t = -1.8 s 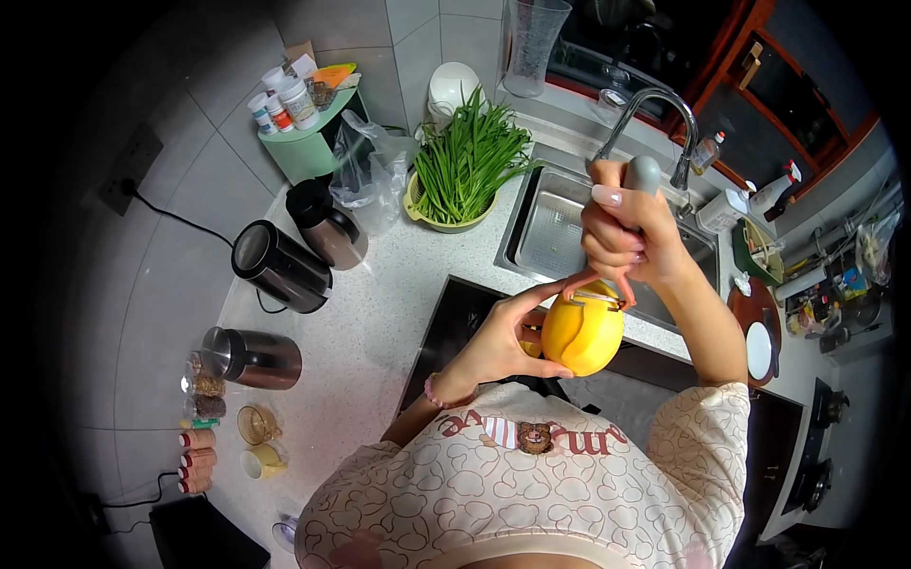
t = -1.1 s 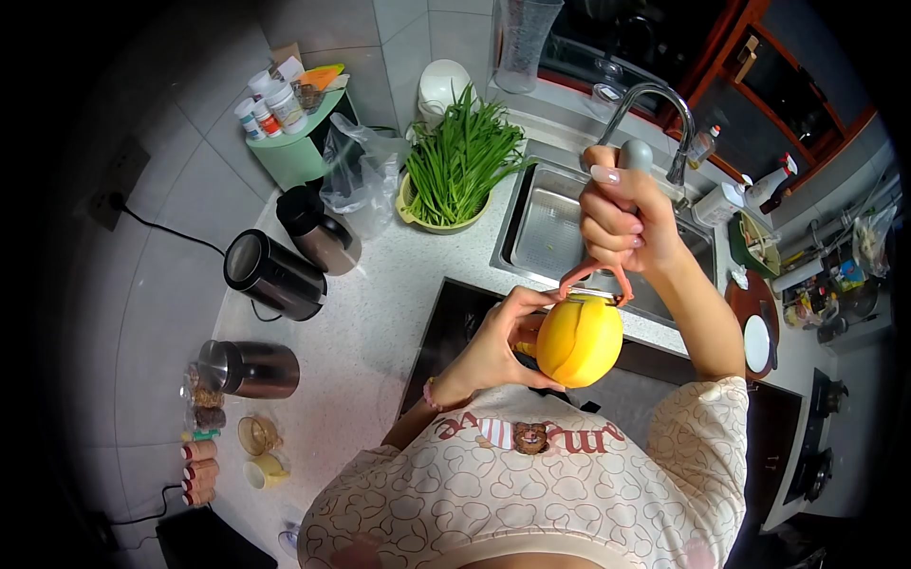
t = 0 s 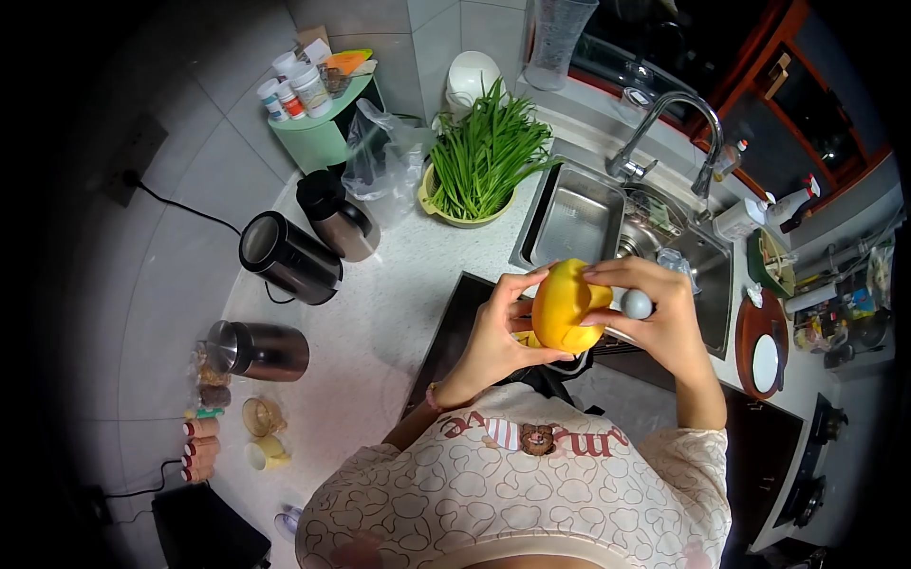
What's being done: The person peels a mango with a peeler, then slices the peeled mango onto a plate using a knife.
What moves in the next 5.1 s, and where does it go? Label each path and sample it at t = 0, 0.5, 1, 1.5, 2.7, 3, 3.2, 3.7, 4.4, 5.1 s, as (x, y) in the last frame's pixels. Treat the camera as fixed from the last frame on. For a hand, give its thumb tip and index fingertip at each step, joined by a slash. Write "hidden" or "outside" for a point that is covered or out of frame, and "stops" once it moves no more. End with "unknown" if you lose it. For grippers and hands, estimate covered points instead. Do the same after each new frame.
yellow mango: (569, 306) (517, 303) (490, 321) (549, 303) (560, 299) (562, 303) (564, 307) (564, 328) (561, 346) (568, 362)
pink peeler with gray handle: (632, 306) (619, 317) (564, 330) (687, 369) (629, 384) (630, 381) (638, 389) (651, 405) (668, 421) (686, 413)
left hand: (566, 361)/(544, 278) (479, 330)/(526, 285) (442, 346)/(508, 292) (514, 344)/(551, 287) (549, 331)/(543, 287) (553, 339)/(543, 289) (552, 345)/(544, 289) (523, 374)/(556, 315) (511, 389)/(567, 319) (575, 370)/(598, 335)
right hand: (592, 320)/(598, 281) (598, 318)/(609, 307) (556, 334)/(566, 325) (748, 398)/(728, 399) (688, 408)/(670, 410) (705, 406)/(683, 408) (719, 409)/(694, 411) (739, 429)/(716, 426) (765, 435)/(743, 429) (791, 414)/(761, 416)

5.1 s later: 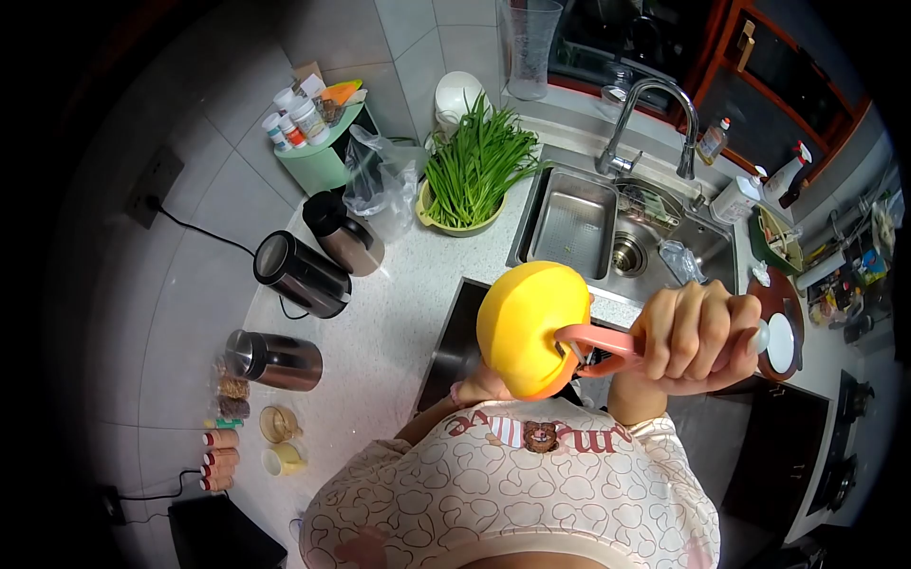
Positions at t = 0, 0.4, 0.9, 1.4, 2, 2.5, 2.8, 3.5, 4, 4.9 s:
yellow mango: (534, 327) (531, 342) (540, 359) (547, 385) (551, 357) (595, 299) (591, 302) (500, 294) (559, 276) (584, 288)
pink peeler with gray handle: (635, 347) (646, 350) (661, 363) (675, 374) (689, 355) (697, 320) (730, 300) (570, 320) (730, 233) (726, 232)
strip of mango peel: hidden hidden hidden hidden (628, 351) (670, 297) (715, 301) (557, 328) hidden hidden
left hand: (540, 333)/(562, 300) (528, 331)/(538, 308) (533, 358)/(564, 335) (546, 408)/(590, 388) (515, 352)/(575, 309) (582, 293)/(619, 265) (591, 283)/(626, 270) (498, 272)/(557, 245) (526, 259)/(577, 243) (567, 252)/(614, 240)
right hand: (760, 333)/(729, 345) (769, 328)/(739, 341) (781, 349)/(747, 354) (791, 364)/(754, 362) (631, 411)/(649, 311) (638, 349)/(665, 272) (701, 326)/(711, 283) (561, 324)/(564, 307) (823, 226)/(792, 234) (808, 198)/(780, 216)

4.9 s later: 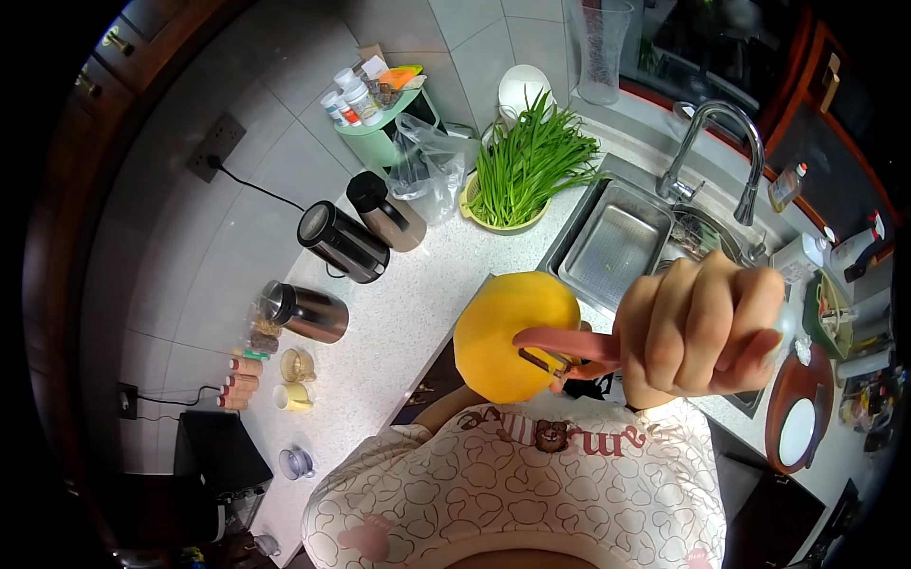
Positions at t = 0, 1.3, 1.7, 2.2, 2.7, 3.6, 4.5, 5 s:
yellow mango: (515, 336) (526, 370) (534, 363) (549, 353) (544, 349) (548, 364) (550, 373) (543, 384)
pink peeler with gray handle: (615, 350) (644, 404) (663, 393) (646, 420) (649, 415) (640, 427) (653, 422) (659, 416)
left hand: (507, 295)/(572, 292) (514, 333)/(580, 327) (520, 336)/(587, 329) (522, 341)/(589, 331) (523, 338)/(589, 328) (535, 349)/(599, 337) (543, 351)/(606, 336) (541, 355)/(604, 336)
right hand: (791, 343)/(740, 347) (814, 442)/(769, 422) (829, 388)/(779, 388) (821, 373)/(772, 396) (817, 432)/(773, 422) (812, 429)/(770, 417) (819, 425)/(775, 418) (831, 415)/(789, 408)

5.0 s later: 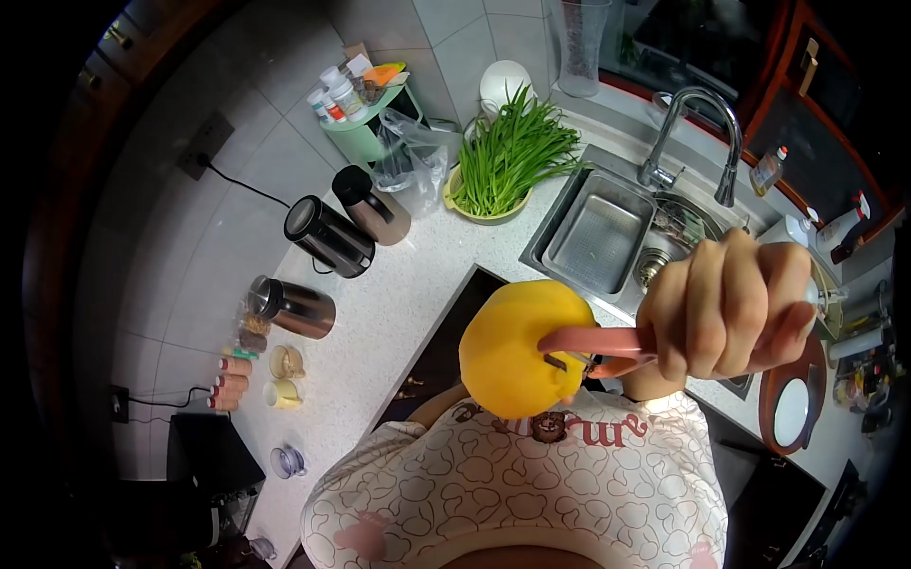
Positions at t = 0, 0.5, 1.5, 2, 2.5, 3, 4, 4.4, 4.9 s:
yellow mango: (525, 347) (530, 353) (529, 335) (524, 318) (527, 312) (552, 298) (543, 316) (539, 307) (536, 324)
pink peeler with gray handle: (641, 344) (658, 350) (639, 361) (644, 333) (735, 299) (625, 339) (660, 328) (728, 334) (661, 375)
left hand: (522, 316)/(584, 297) (529, 320)/(591, 300) (526, 317)/(592, 302) (515, 296)/(582, 292) (501, 281)/(565, 280) (510, 300)/(580, 302) (524, 302)/(587, 302) (524, 306)/(584, 306) (523, 309)/(580, 308)
right hand: (823, 323)/(776, 326) (831, 344)/(781, 344) (820, 334)/(770, 344) (827, 317)/(776, 330) (851, 352)/(831, 336) (798, 379)/(748, 367) (817, 352)/(761, 353) (865, 332)/(826, 339) (584, 366)/(616, 324)

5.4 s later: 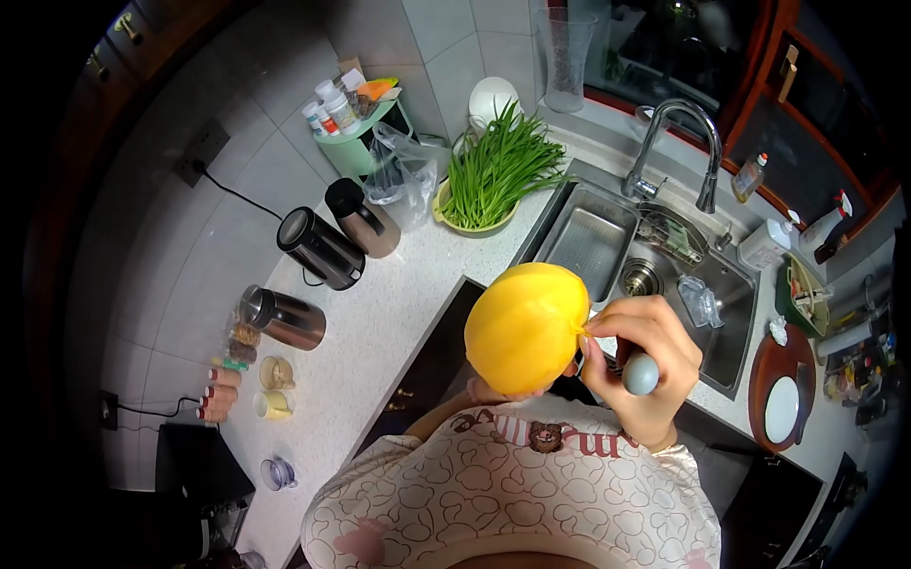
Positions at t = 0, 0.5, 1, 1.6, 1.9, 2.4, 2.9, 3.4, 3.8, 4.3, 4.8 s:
yellow mango: (527, 329) (519, 326) (482, 315) (537, 265) (538, 259) (510, 263) (518, 243) (530, 246) (522, 251) (513, 254) (499, 257)
pink peeler with gray handle: (635, 367) (652, 339) (568, 315) (598, 307) (594, 305) (590, 304) (688, 292) (582, 256) (554, 261) (589, 265) (555, 248)
left hand: (512, 311)/(565, 311) (498, 318)/(548, 318) (480, 339)/(494, 298) (490, 280)/(513, 252) (507, 278)/(523, 244) (538, 323)/(516, 261) (544, 307)/(521, 239) (547, 310)/(513, 228) (542, 306)/(514, 230) (533, 314)/(498, 238) (523, 316)/(491, 243)
right hand: (584, 340)/(598, 325) (620, 286)/(636, 280) (559, 325)/(570, 318) (568, 305)/(571, 259) (564, 291)/(571, 254) (546, 299)/(558, 248) (793, 288)/(759, 311) (719, 256)/(695, 279) (652, 247)/(655, 276) (733, 254)/(708, 283) (654, 219)/(659, 258)

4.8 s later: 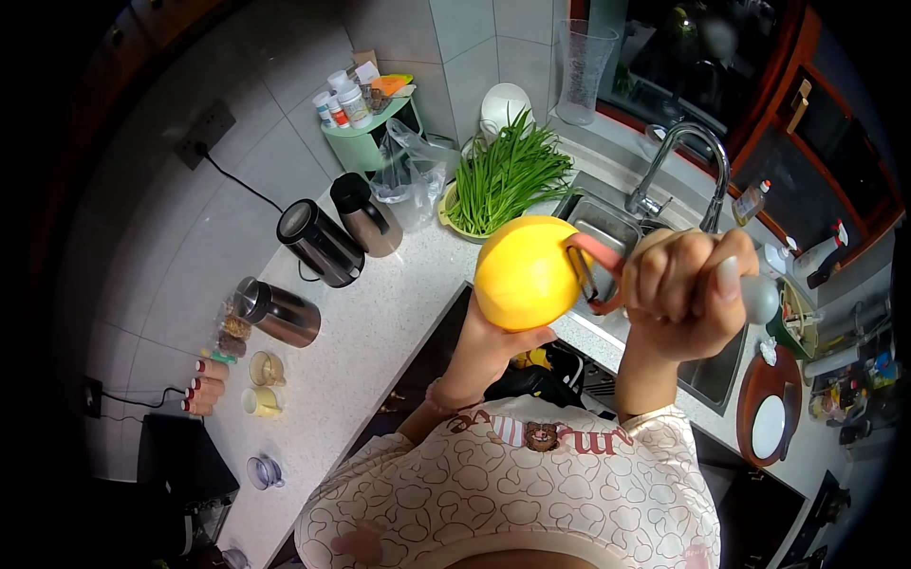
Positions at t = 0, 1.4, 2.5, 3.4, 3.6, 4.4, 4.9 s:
yellow mango: (531, 272) (553, 280) (558, 305) (537, 295) (531, 287) (506, 261) (520, 244)
pink peeler with gray handle: (623, 277) (642, 337) (688, 351) (679, 302) (669, 277) (668, 210) (671, 285)
left hand: (553, 333)/(522, 256) (539, 343)/(552, 262) (533, 376)/(552, 265) (537, 330)/(546, 270) (523, 326)/(538, 271) (419, 320)/(536, 225) (449, 272)/(543, 220)
right hand: (720, 264)/(711, 294) (769, 385)/(728, 384) (820, 392)/(775, 389) (810, 321)/(772, 320) (796, 280)/(762, 290) (759, 207)/(735, 226) (665, 266)/(669, 284)

